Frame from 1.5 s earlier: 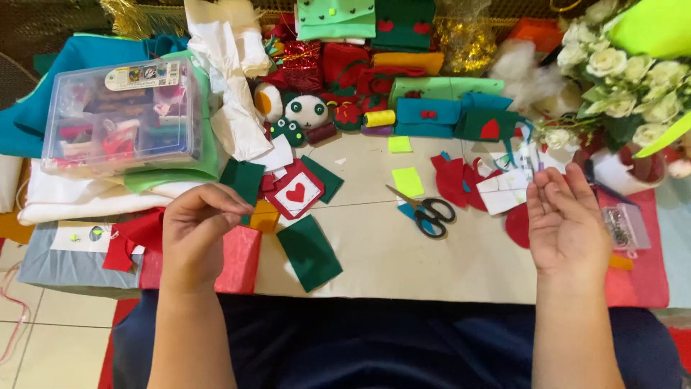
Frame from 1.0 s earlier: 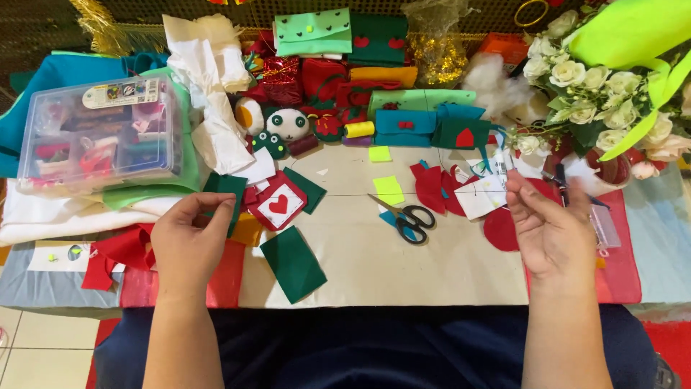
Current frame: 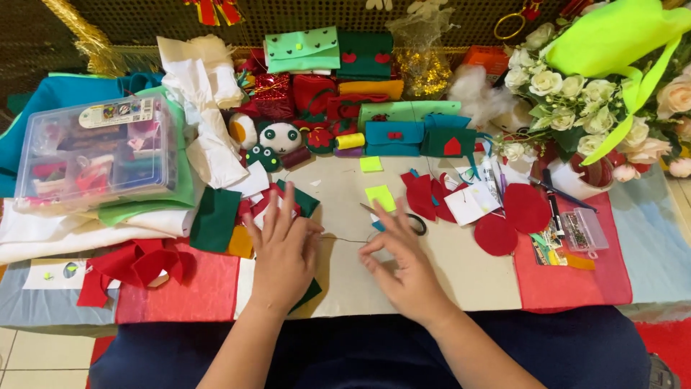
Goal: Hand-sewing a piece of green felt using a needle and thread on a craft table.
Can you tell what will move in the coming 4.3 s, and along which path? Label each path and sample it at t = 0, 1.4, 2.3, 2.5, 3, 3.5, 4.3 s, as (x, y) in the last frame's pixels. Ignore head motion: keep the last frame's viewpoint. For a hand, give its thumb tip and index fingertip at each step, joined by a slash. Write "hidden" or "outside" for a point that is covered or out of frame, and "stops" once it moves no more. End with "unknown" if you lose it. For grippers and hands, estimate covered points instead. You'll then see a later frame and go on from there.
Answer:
dark green felt piece: (310, 290) (297, 277) (362, 285) (366, 286) (364, 292) (359, 308) (364, 333)
sewing needle with dark thread: (343, 239) (516, 255) (424, 250) (426, 251) (424, 253) (408, 260) (410, 260)
left hand: (311, 237)/(317, 237) (295, 268)/(277, 251) (353, 314)/(351, 274) (351, 307)/(355, 286) (371, 339)/(347, 280) (354, 330)/(346, 310) (363, 339)/(358, 316)
right hand: (363, 260)/(365, 262) (672, 248)/(664, 264) (394, 302)/(394, 297) (394, 304)/(395, 297) (397, 306)/(400, 301) (376, 330)/(378, 326) (398, 330)/(391, 317)

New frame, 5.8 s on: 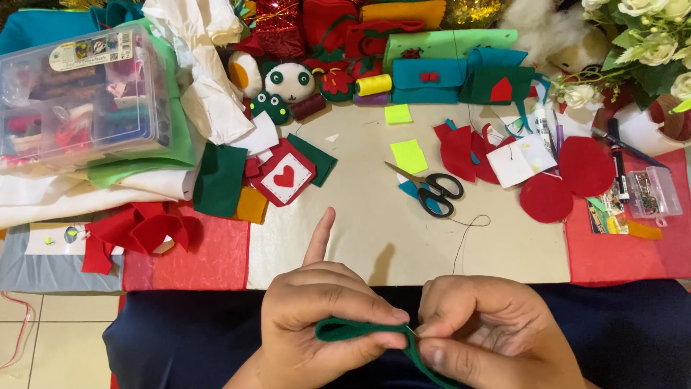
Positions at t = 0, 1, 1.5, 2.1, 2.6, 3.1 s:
dark green felt piece: (391, 332) (389, 329) (376, 341) (355, 307) (366, 290) (399, 314)
sewing needle with dark thread: (413, 331) (411, 324) (409, 329) (403, 341) (405, 327) (410, 315)
left hand: (404, 346)/(396, 318) (404, 338)/(398, 313) (368, 324)/(396, 319) outside/(328, 318) (361, 310)/(398, 307) (402, 319)/(398, 308)
right hand: (428, 352)/(436, 349) (415, 348)/(438, 333) (414, 360)/(421, 322) (406, 357)/(409, 337) (411, 353)/(426, 314) (426, 289)/(401, 280)

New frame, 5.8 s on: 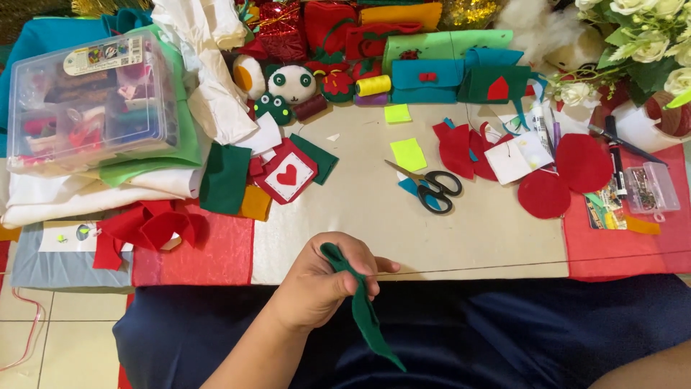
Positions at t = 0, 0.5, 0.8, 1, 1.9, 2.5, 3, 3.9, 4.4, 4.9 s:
dark green felt piece: (361, 303) (362, 300) (364, 300) (366, 296) (378, 320) (381, 315) (393, 322) (394, 320) (389, 304) (388, 303)
sewing needle with dark thread: hidden hidden hidden hidden (398, 318) (421, 287) (414, 309) (405, 271) (474, 198) (411, 310)
left hand: (354, 282)/(365, 274) (353, 277)/(366, 272) (356, 282)/(372, 271) (359, 285)/(365, 272) (365, 318)/(370, 306) (378, 324)/(372, 303) (396, 338)/(385, 310) (396, 338)/(379, 312) (394, 322)/(381, 289) (394, 316)/(380, 293)

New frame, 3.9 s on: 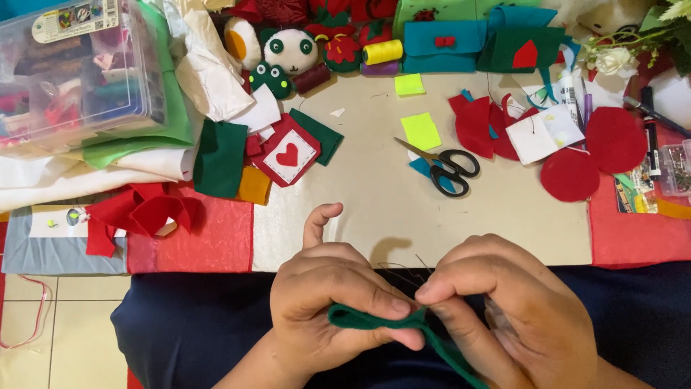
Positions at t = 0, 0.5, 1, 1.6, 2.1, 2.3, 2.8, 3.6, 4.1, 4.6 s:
dark green felt piece: (412, 324) (407, 306) (406, 303) (406, 300) (405, 298) (406, 297) (407, 297) (408, 303) (406, 305) (404, 293)
sewing needle with dark thread: (424, 267) (505, 182) (433, 313) (432, 308) (430, 309) (429, 307) (432, 308) (429, 304) (428, 287) (416, 283)
left hand: (416, 345)/(396, 314) (412, 326)/(397, 288) (412, 318)/(396, 292) (415, 316)/(397, 288) (414, 310)/(396, 286) (417, 312)/(398, 285) (417, 310)/(398, 287) (420, 319)/(402, 293) (419, 319)/(413, 301) (411, 308)/(400, 283)
right hand: (436, 294)/(424, 296) (504, 203)/(524, 168) (451, 337)/(512, 317) (449, 328)/(509, 312) (445, 330)/(506, 317) (446, 329)/(505, 312) (448, 331)/(509, 315) (442, 326)/(504, 309) (431, 332)/(476, 280) (422, 270)/(400, 261)

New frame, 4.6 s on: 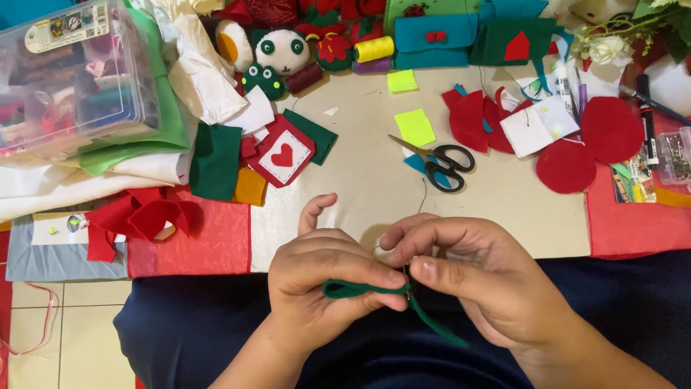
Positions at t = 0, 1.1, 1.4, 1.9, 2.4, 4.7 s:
dark green felt piece: (395, 292) (396, 273) (398, 276) (395, 271) (375, 278) (351, 282)
sewing needle with dark thread: (408, 281) (401, 247) (404, 256) (407, 262) (423, 238) hidden
left hand: (402, 306)/(392, 282) (404, 281)/(387, 264) (406, 285)/(391, 268) (402, 280)/(385, 261) (376, 287)/(358, 263) (339, 280)/(333, 254)
right hand: (414, 268)/(392, 260) (404, 243)/(392, 250) (414, 231)/(401, 253) (401, 242)/(386, 244) (475, 169)/(467, 172) unknown

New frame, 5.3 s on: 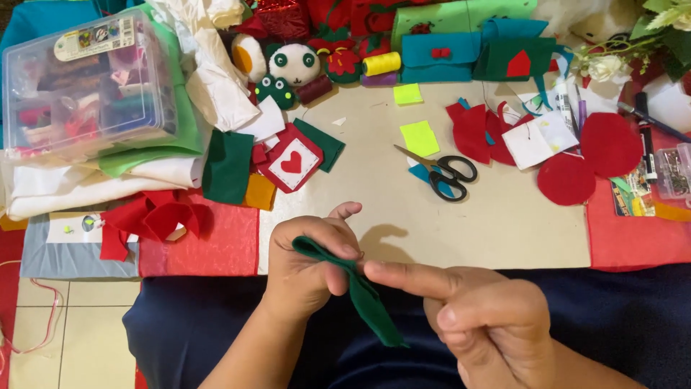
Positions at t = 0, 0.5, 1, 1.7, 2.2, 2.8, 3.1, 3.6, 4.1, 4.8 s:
dark green felt piece: (355, 282) (367, 278) (368, 276) (388, 279) (391, 293) (399, 301) (399, 302) (397, 304) (402, 336) (395, 353)
sewing needle with dark thread: (437, 298) (419, 285) (390, 265) (408, 249) (409, 247) (411, 287) (411, 287) (408, 283) (441, 313) (420, 349)
left hand: (338, 288)/(345, 261) (361, 285)/(357, 258) (364, 279)/(361, 256) (381, 294)/(376, 267) (394, 308)/(388, 286) (401, 316)/(396, 293) (403, 319)/(397, 296) (404, 311)/(396, 295) (402, 345)/(396, 325) (404, 359)/(404, 341)
right hand: (453, 323)/(445, 329) (446, 320)/(427, 315) (455, 284)/(449, 266) (393, 299)/(406, 266) (448, 285)/(408, 267) (408, 287)/(415, 283) (411, 285)/(417, 282) (413, 279)/(412, 277) (461, 309)/(459, 301) (461, 350)/(429, 328)

